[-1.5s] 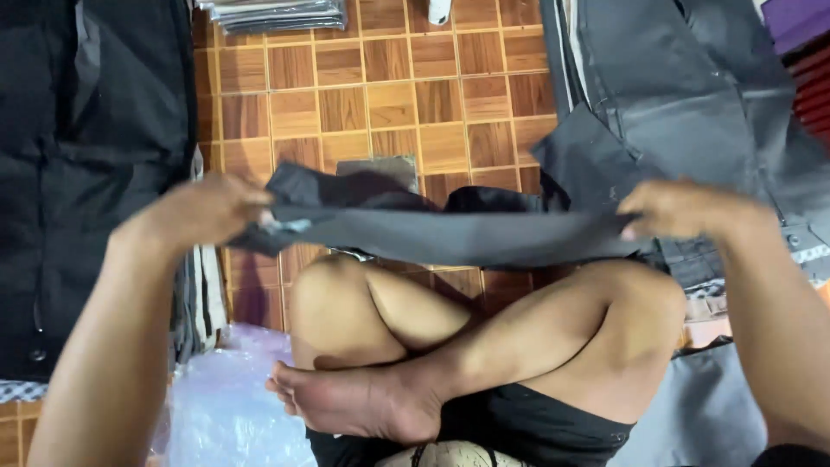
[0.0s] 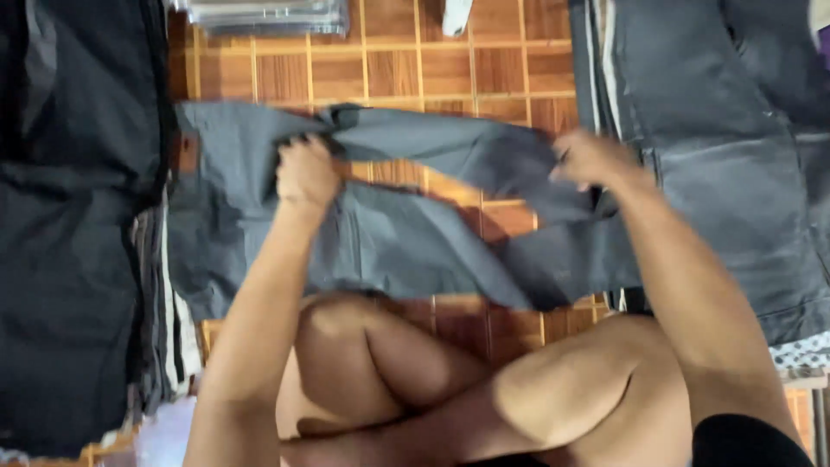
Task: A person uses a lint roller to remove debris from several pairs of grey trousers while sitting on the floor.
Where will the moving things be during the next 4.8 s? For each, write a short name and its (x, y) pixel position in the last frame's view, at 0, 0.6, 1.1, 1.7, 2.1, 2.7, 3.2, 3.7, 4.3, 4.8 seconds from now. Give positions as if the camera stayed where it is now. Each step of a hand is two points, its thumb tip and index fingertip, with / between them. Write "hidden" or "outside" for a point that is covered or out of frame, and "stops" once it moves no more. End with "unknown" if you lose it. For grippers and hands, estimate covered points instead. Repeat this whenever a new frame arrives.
grey trousers with a brown waist patch: (370, 227) (394, 225) (373, 228) (351, 213) (351, 213) (351, 213) (351, 213) (351, 213) (347, 193) (358, 187)
left hand: (326, 161)/(308, 140) (395, 205)/(381, 205) (365, 251)/(322, 180) (383, 224)/(384, 212) (442, 235)/(415, 196) (443, 233)/(417, 193) (414, 229)/(394, 212) (421, 247)/(416, 248) (448, 249)/(451, 226) (439, 244)/(437, 215)
right hand: (565, 166)/(561, 159) (556, 243)/(552, 245) (542, 205)/(541, 181) (500, 195)/(495, 187) (487, 209)/(485, 207) (492, 202)/(493, 193) (510, 183)/(525, 193) (513, 213)/(505, 208) (491, 192)/(491, 189) (546, 328)/(538, 298)

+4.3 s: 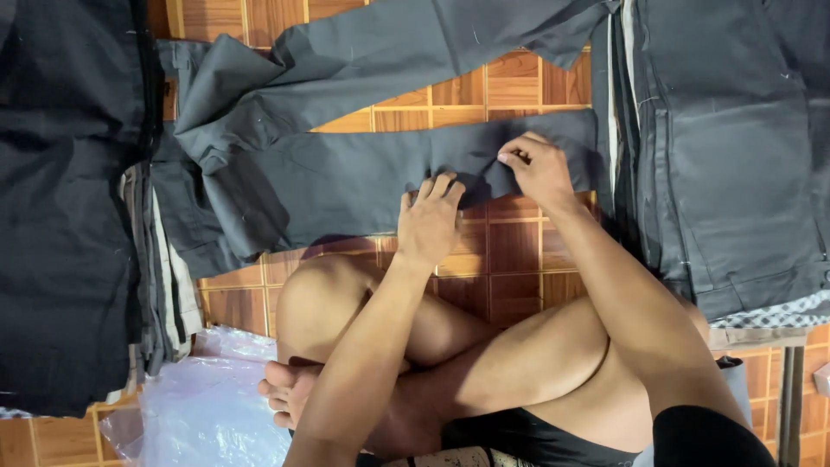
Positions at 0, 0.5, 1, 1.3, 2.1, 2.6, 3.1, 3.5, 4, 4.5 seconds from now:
white lint roller with a dark handle: outside outside outside outside (547, 145) (582, 136) (552, 159) (446, 194) (567, 151) (586, 152)
left hand: (455, 214)/(459, 191) (446, 209)/(444, 178) (463, 201)/(468, 194) (457, 187)/(450, 168) (430, 193)/(429, 160) (439, 208)/(407, 166) (423, 200)/(398, 164) (429, 207)/(399, 161) (437, 195)/(397, 159) (429, 208)/(390, 162)
right hand: (501, 157)/(502, 153) (550, 296)/(542, 267) (554, 60)/(528, 52) outside (551, 192)/(540, 180) (576, 171)/(564, 182) (557, 199)/(546, 208) (487, 219)/(480, 224) (566, 187)/(547, 193) (575, 189)/(562, 194)

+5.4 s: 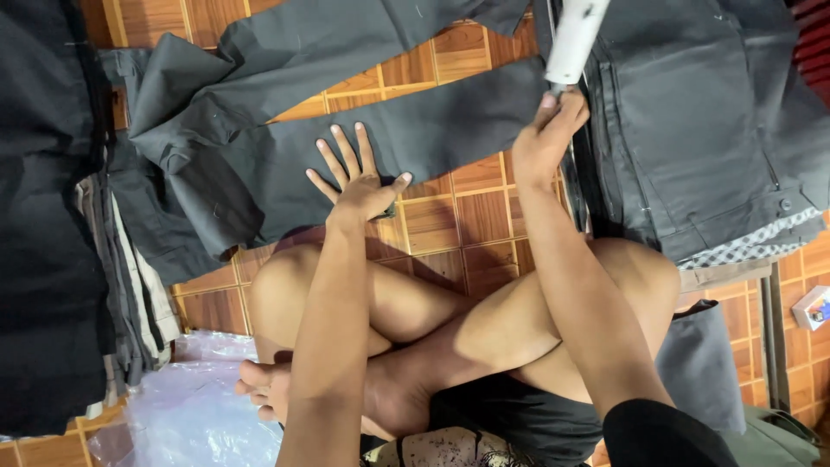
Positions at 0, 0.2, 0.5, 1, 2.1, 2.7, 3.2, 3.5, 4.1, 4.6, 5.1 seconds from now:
grey trousers with a brown waist patch: (301, 136) (301, 136) (301, 136) (301, 136) (301, 136) (301, 136) (329, 133) (401, 122) (389, 112) stops
white lint roller with a dark handle: (571, 49) (457, 83) (460, 96) (394, 129) (465, 107) (524, 80) (559, 40) (796, 57) (522, 64) (435, 115) (548, 119)
left hand: (405, 174)/(357, 127) (398, 171)/(347, 124) (390, 174)/(328, 124) (391, 166)/(330, 121) (401, 169)/(333, 123) (401, 182)/(335, 127) (444, 190)/(409, 131) (438, 175)/(435, 145) (359, 172)/(326, 117) (359, 186)/(303, 126) (362, 209)/(309, 131)
right hand: (547, 99)/(545, 101) (469, 131)/(459, 136) (474, 123)/(470, 135) (419, 144)/(420, 160) (475, 145)/(472, 152) (514, 114)/(532, 116) (555, 88)/(553, 92) (733, 76)/(726, 88) (524, 101)/(514, 109) (456, 151)/(448, 152) (543, 146)/(533, 156)

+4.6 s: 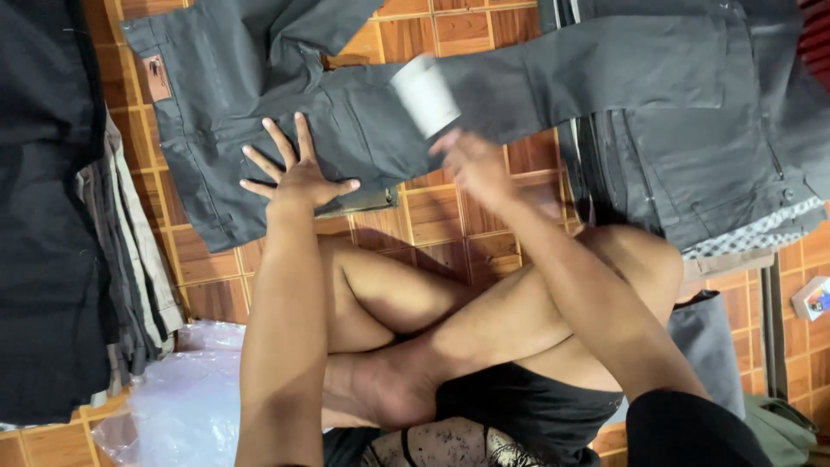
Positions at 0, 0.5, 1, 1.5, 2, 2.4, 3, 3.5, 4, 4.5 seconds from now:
white lint roller with a dark handle: (432, 106) (550, 109) (456, 152) (379, 173) (465, 102) (475, 83) (399, 113) (376, 146) (506, 104) (525, 130)
left hand: (354, 181)/(294, 117) (357, 204)/(302, 123) (350, 204)/(303, 124) (354, 206)/(302, 124) (352, 210)/(300, 123) (348, 212)/(297, 124) (351, 212)/(298, 124) (351, 208)/(299, 121) stops
right hand: (454, 144)/(446, 145) (545, 138)/(534, 148) (462, 185)/(460, 187) (414, 200)/(411, 197) (463, 146)/(457, 151) (480, 119)/(469, 128) (419, 143)/(412, 155) (410, 164)/(406, 172) (490, 140)/(484, 148) (519, 157)/(508, 164)

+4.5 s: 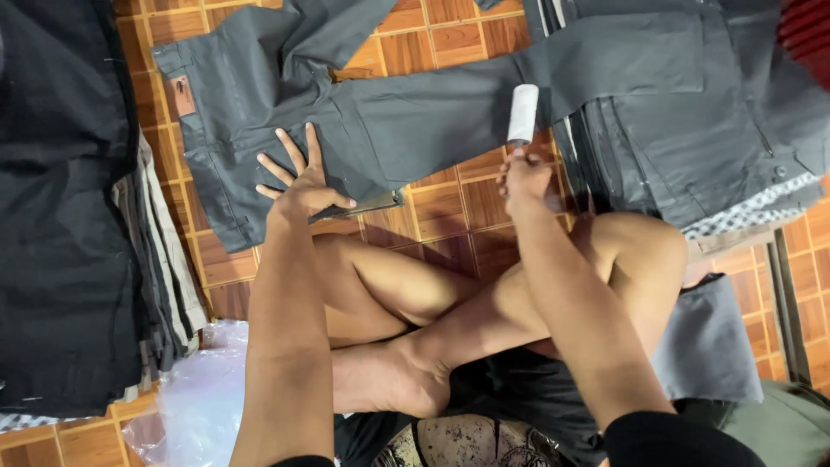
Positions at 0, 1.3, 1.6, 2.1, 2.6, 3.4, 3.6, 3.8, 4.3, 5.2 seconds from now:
grey trousers with a brown waist patch: (386, 104) (386, 104) (386, 104) (386, 104) (386, 104) (387, 84) (399, 93) (397, 96) (412, 74) (411, 65)
white lint roller with a dark handle: (521, 123) (537, 121) (381, 140) (519, 77) (519, 108) (340, 106) (352, 186) (357, 167) (424, 44) (327, 164)
left hand: (355, 201)/(303, 127) (355, 202)/(303, 126) (355, 199)/(303, 125) (358, 206)/(303, 125) (354, 188)/(300, 123) (225, 196)/(198, 200) (228, 201)/(203, 203) (232, 200)/(206, 201) (243, 156)/(223, 146) (257, 167)/(247, 152)
right hand: (517, 150)/(507, 158) (532, 147)/(521, 155) (406, 166)/(406, 167) (515, 109)/(507, 117) (518, 139)/(511, 148) (375, 117)/(380, 131) (379, 169)/(388, 179) (393, 153)/(393, 156) (443, 67)/(438, 83) (360, 148)/(358, 155)

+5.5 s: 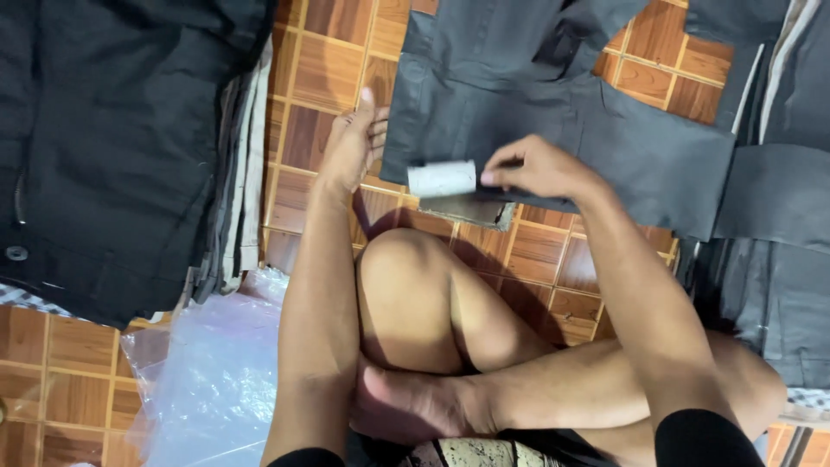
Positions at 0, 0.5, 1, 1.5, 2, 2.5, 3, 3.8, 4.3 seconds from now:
white lint roller with a dark handle: (453, 179) (449, 73) (473, 39) (452, 118) (458, 145) (473, 129) (475, 153) (466, 154) (439, 155)
left hand: (366, 91)/(401, 112) (320, 94)/(407, 119) (367, 106)/(409, 118) (380, 99)/(399, 118) (404, 131)/(409, 118) (401, 131)/(404, 117) (399, 129)/(402, 116) (393, 129)/(397, 118) (357, 98)/(399, 116)
right hand: (494, 172)/(490, 174) (476, 103)/(475, 119) (500, 75)/(491, 86) (489, 140)/(490, 157) (497, 164)/(495, 177) (508, 157)/(503, 169) (513, 157)/(511, 170) (505, 153)/(499, 148) (474, 159)/(471, 155)

